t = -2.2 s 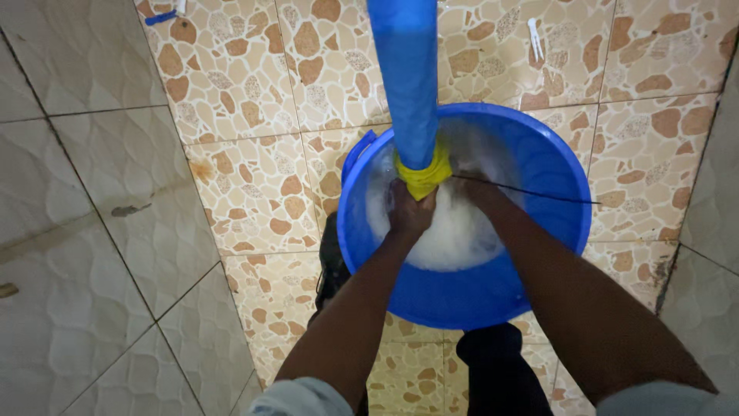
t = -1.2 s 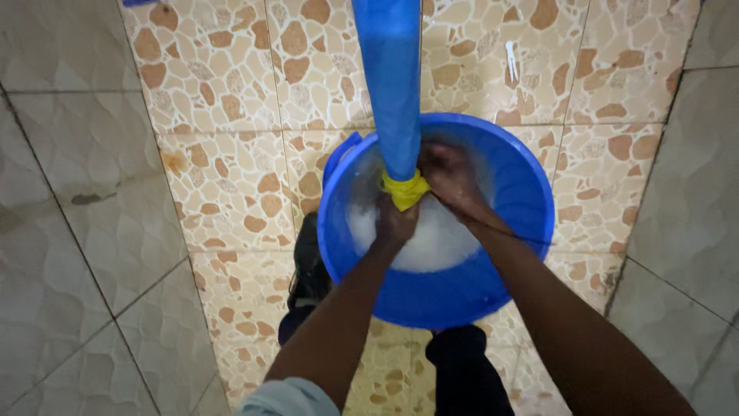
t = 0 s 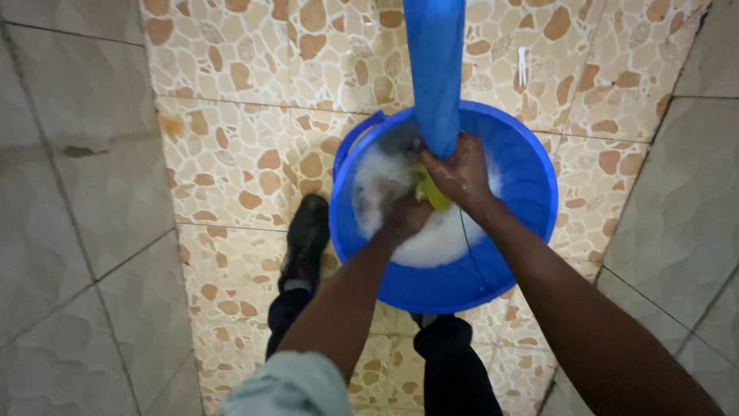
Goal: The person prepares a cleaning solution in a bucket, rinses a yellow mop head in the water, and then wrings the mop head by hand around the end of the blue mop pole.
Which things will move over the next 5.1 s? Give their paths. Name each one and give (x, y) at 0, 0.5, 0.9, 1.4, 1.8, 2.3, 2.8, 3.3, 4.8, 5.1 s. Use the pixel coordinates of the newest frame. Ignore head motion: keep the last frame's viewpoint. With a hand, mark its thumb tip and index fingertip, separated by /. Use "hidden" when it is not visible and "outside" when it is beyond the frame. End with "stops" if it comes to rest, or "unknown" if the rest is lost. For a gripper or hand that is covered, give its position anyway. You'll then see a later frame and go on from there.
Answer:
mop with blue pole and yellow cloth head: (440, 132) (436, 132) (442, 131) (437, 138) (447, 143) (447, 142) (437, 137) (434, 142) (422, 153) (427, 150)
left hand: (428, 224)/(415, 208) (456, 189)/(444, 166) (453, 192)/(440, 181) (415, 211)/(405, 209) (410, 196)/(402, 199) (433, 214)/(416, 216) (453, 181)/(445, 163) (457, 182)/(432, 155) (444, 193)/(430, 179) (449, 191)/(427, 175)
right hand: (424, 152)/(431, 154) (418, 151)/(424, 155) (418, 143)/(417, 153) (416, 150)/(418, 153) (429, 154)/(430, 160) (427, 157)/(438, 166) (450, 147)/(434, 143) (471, 159)/(462, 156) (468, 148)/(452, 153) (439, 151)/(435, 151)

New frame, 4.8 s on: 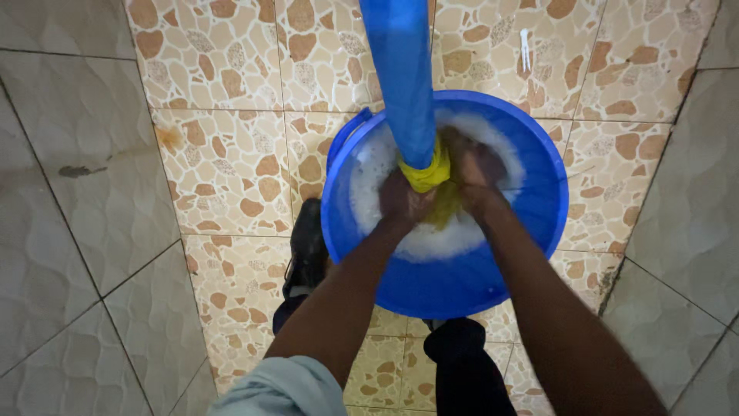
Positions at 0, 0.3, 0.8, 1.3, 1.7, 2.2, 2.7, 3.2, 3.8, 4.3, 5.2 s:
right hand: (463, 133)/(447, 138) (434, 137)/(431, 137) (440, 142)/(438, 138) (458, 143)/(449, 141) (447, 185)/(435, 194) (445, 179)/(422, 175) (445, 179)/(432, 181) (428, 196)/(417, 202) (443, 163)/(442, 161) (456, 156)/(446, 156) (431, 179)/(427, 179)

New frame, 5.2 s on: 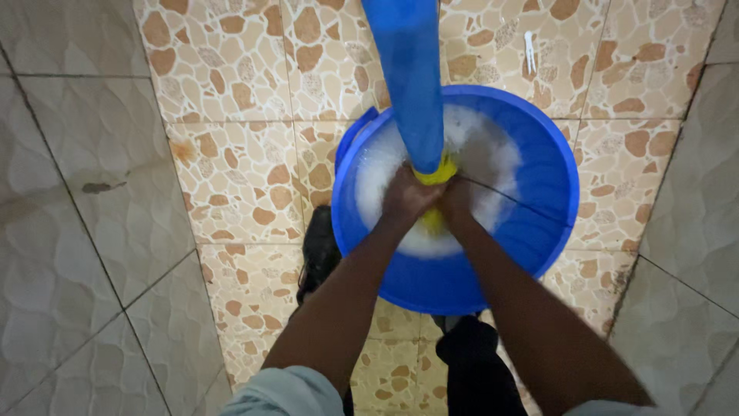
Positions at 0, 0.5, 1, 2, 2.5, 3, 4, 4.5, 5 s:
mop with blue pole and yellow cloth head: (424, 146) (427, 133) (412, 115) (418, 131) (418, 106) (427, 100) (415, 107) (414, 111) (406, 110)
left hand: (450, 180)/(436, 161) (456, 174)/(436, 153) (454, 175)/(428, 142) (461, 171)/(437, 144) (460, 164)/(442, 147) (465, 170)/(448, 152) (441, 156)/(438, 128) (440, 158)/(424, 133) (439, 160)/(434, 138)
right hand: (441, 173)/(437, 174) (437, 178)/(432, 181) (439, 168)/(436, 169) (452, 169)/(435, 167) (457, 171)/(439, 174) (450, 199)/(455, 184) (436, 135)/(421, 120) (438, 139)/(424, 125) (450, 146)/(433, 143)

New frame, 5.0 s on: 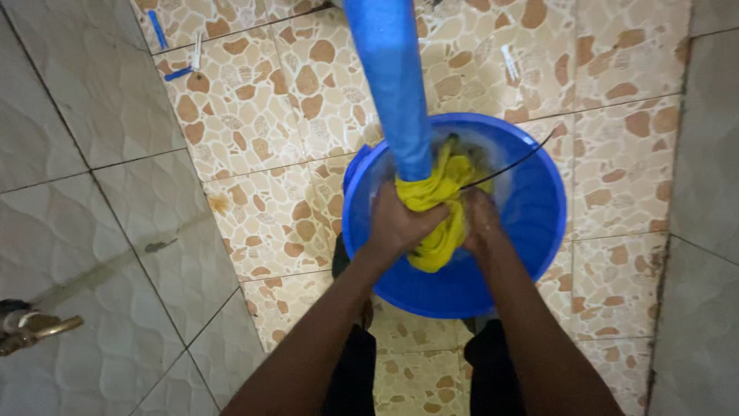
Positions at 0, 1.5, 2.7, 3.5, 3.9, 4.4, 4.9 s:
mop with blue pole and yellow cloth head: (411, 157) (399, 164) (413, 149) (405, 165) (407, 162) (403, 176) (404, 167)
left hand: (447, 205)/(439, 183) (412, 204)/(401, 196) (425, 203)/(409, 204) (434, 212)/(426, 199) (425, 211)/(417, 202) (417, 218)/(397, 213) (421, 219)/(411, 206)
right hand: (458, 179)/(441, 177) (434, 232)/(427, 219) (440, 176)/(432, 180) (458, 200)/(440, 197) (452, 176)/(443, 183) (474, 179)/(449, 174) (501, 237)/(477, 226)

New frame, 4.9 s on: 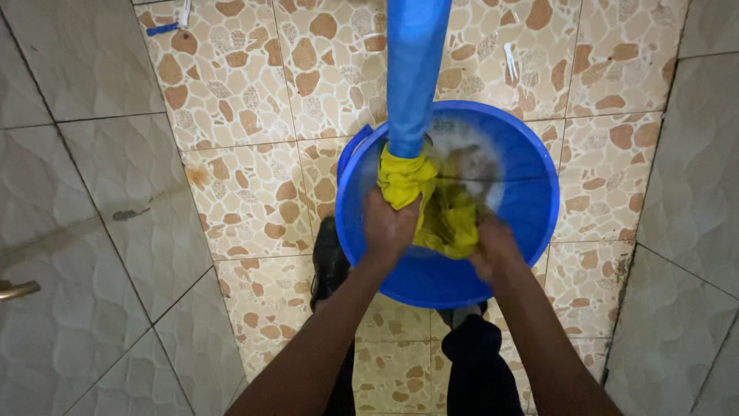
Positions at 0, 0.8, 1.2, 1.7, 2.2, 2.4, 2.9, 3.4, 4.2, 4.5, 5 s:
mop with blue pole and yellow cloth head: (406, 136) (404, 122) (388, 117) (400, 124) (410, 121) (412, 128) (417, 141) (427, 142) (410, 99) (414, 87) (406, 96)
left hand: (421, 189)/(411, 176) (412, 167)/(399, 166) (401, 165)/(388, 157) (414, 172)/(405, 161) (412, 175)/(408, 169) (418, 173)/(413, 165) (420, 181)/(413, 167) (442, 236)/(441, 231) (462, 218)/(467, 212) (376, 185)/(415, 166) (433, 176)/(443, 176)
right hand: (497, 212)/(474, 201) (426, 161)/(414, 163) (432, 173)/(416, 178) (414, 191)/(417, 191) (446, 160)/(435, 158) (432, 160)/(430, 156) (419, 155)/(405, 147) (475, 223)/(453, 217) (526, 240)/(495, 220) (524, 239)/(491, 222) (465, 241)/(444, 213)

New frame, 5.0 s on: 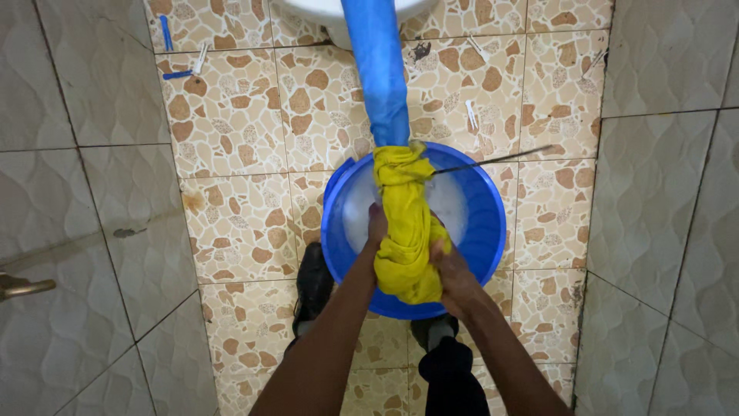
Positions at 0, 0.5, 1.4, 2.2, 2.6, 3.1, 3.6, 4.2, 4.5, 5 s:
mop with blue pole and yellow cloth head: (391, 136) (396, 141) (394, 144) (409, 137) (411, 129) (406, 132) (409, 134) (411, 115) (408, 111) (411, 126)
left hand: (408, 197)/(416, 199) (406, 207)/(409, 198) (428, 272)/(431, 239) (421, 249)/(412, 221) (419, 236)/(400, 215) (422, 239)/(413, 202) (426, 232)/(416, 204) (406, 218)/(393, 203) (414, 224)/(408, 204) (428, 266)/(409, 194)
right hand: (431, 237)/(416, 220) (406, 273)/(405, 240) (419, 306)/(399, 272) (382, 282)/(388, 247) (395, 258)/(394, 239) (407, 279)/(396, 252) (391, 282)/(390, 248) (388, 260)/(393, 249) (395, 276)/(404, 240) (403, 279)/(401, 239)

